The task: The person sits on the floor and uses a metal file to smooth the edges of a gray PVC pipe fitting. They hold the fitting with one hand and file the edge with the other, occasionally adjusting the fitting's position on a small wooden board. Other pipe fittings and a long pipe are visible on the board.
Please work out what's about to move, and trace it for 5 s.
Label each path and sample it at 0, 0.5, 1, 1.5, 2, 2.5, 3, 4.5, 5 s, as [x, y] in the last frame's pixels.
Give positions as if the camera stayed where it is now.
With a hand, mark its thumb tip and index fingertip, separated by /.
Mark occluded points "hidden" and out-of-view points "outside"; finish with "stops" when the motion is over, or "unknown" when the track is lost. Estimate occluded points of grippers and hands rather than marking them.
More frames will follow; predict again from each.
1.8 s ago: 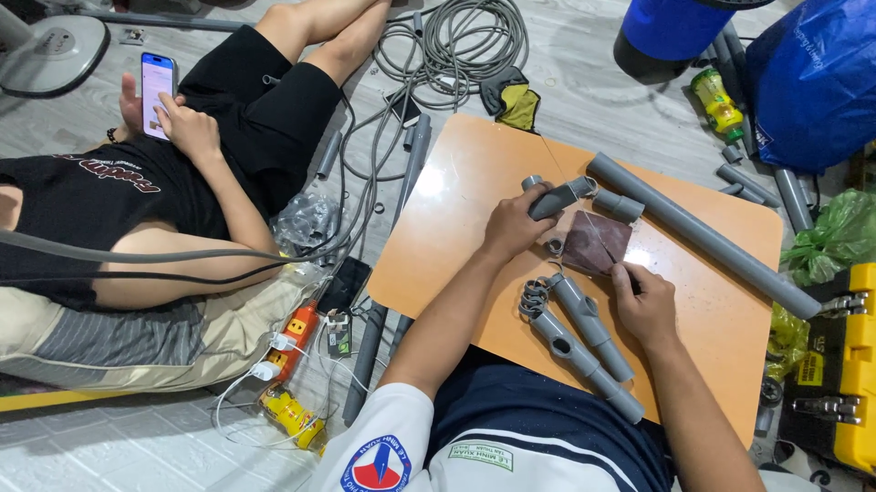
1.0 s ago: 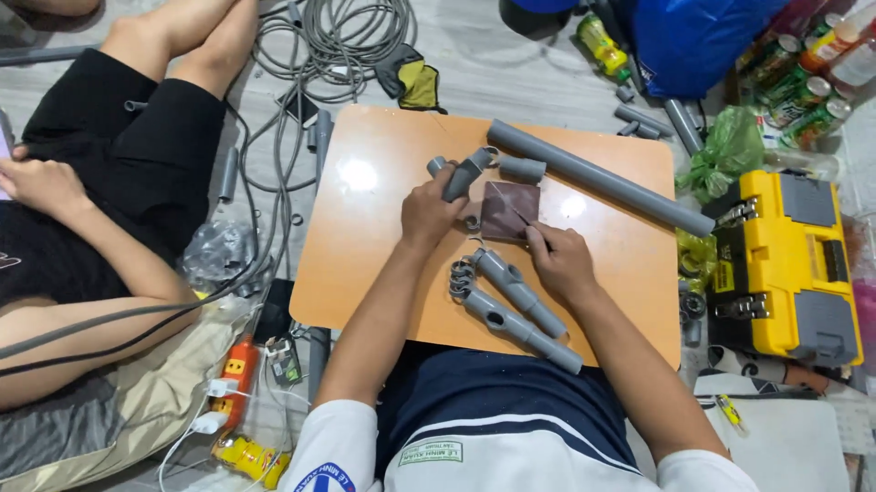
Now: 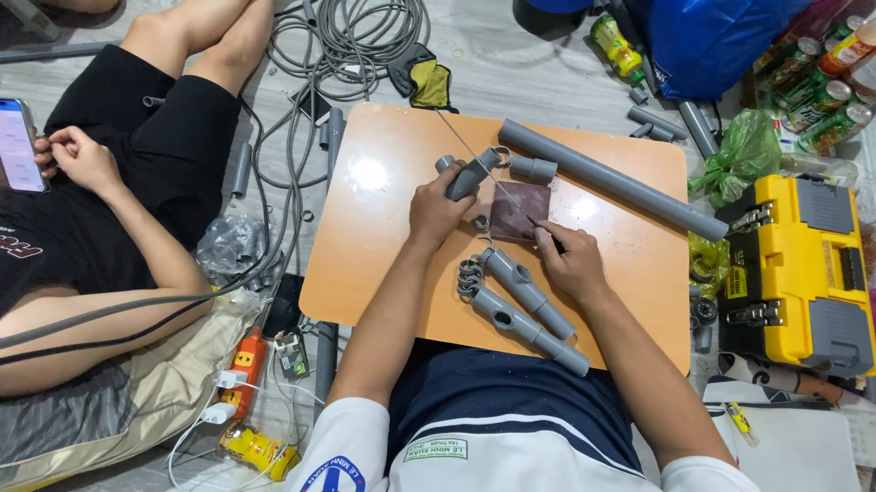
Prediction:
long thin metal file blade: [494, 179] [497, 180] [503, 184] [515, 189] [504, 179] [511, 191] [493, 181] [496, 166] [492, 173]

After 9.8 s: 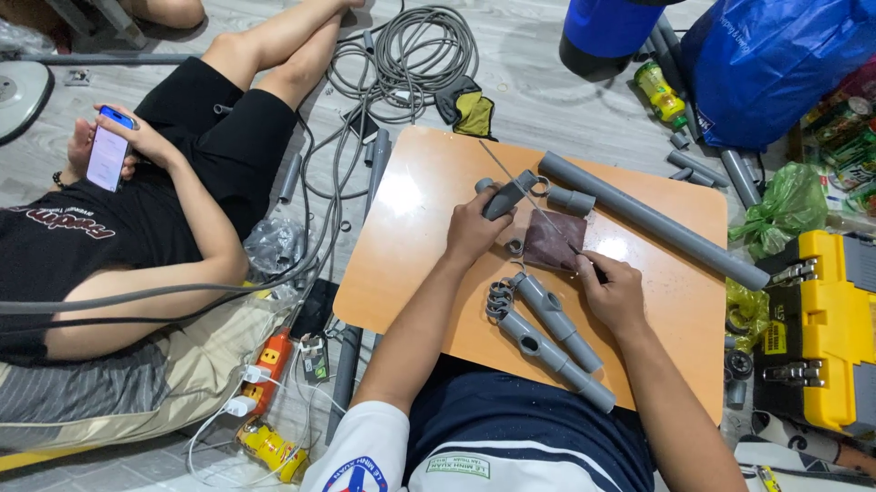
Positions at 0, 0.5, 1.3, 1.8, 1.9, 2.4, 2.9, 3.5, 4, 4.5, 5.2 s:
gray PVC tee fitting: [506, 195] [514, 202] [512, 196] [532, 210] [530, 210] [533, 211] [527, 216] [530, 215] [527, 217] [528, 220] [512, 207]
left hand: [514, 216]/[500, 189] [514, 226]/[507, 196] [514, 214]/[503, 189] [526, 233]/[523, 201] [526, 232]/[523, 200] [529, 230]/[528, 199] [526, 238]/[526, 205] [529, 239]/[528, 204] [529, 240]/[529, 207] [532, 242]/[530, 215] [526, 225]/[520, 197]

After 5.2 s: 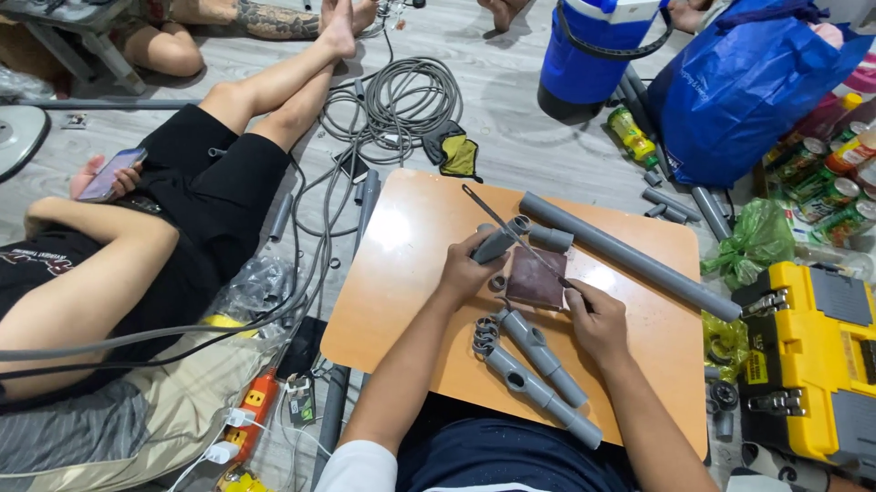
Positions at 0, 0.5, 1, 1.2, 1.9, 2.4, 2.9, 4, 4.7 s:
long thin metal file blade: [519, 241] [517, 237] [515, 237] [514, 235] [517, 240] [542, 230] [539, 223] [524, 230] [523, 233]
left hand: [509, 260]/[502, 234] [510, 250]/[498, 228] [513, 264]/[501, 239] [511, 255]/[496, 232] [513, 257]/[502, 233] [506, 240]/[492, 211] [512, 246]/[476, 206] [512, 253]/[496, 234] [510, 252]/[496, 236]

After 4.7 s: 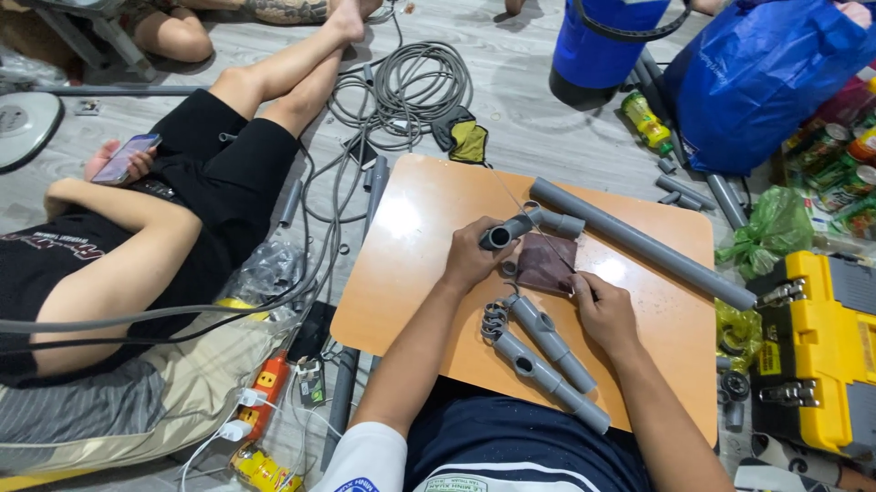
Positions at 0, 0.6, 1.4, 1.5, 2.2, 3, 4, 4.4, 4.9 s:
gray PVC tee fitting: [506, 232] [503, 236] [503, 232] [506, 235] [510, 239] [482, 219] [479, 215] [466, 207] [498, 226]
long thin metal file blade: [531, 227] [539, 234] [538, 232] [543, 234] [531, 232] [519, 229] [517, 227] [575, 191] [563, 207]
left hand: [517, 246]/[504, 230] [514, 250]/[496, 239] [512, 247]/[496, 240] [516, 255]/[503, 239] [511, 258]/[504, 235] [492, 235]/[478, 218] [495, 241]/[486, 220] [479, 218]/[463, 207] [509, 238]/[491, 223]
right hand: [576, 277]/[569, 275] [578, 294]/[574, 284] [572, 289]/[575, 282] [574, 289]/[577, 282] [554, 275]/[555, 273] [554, 279]/[553, 283] [554, 278]/[553, 283] [606, 272]/[596, 278] [591, 274]/[582, 280]

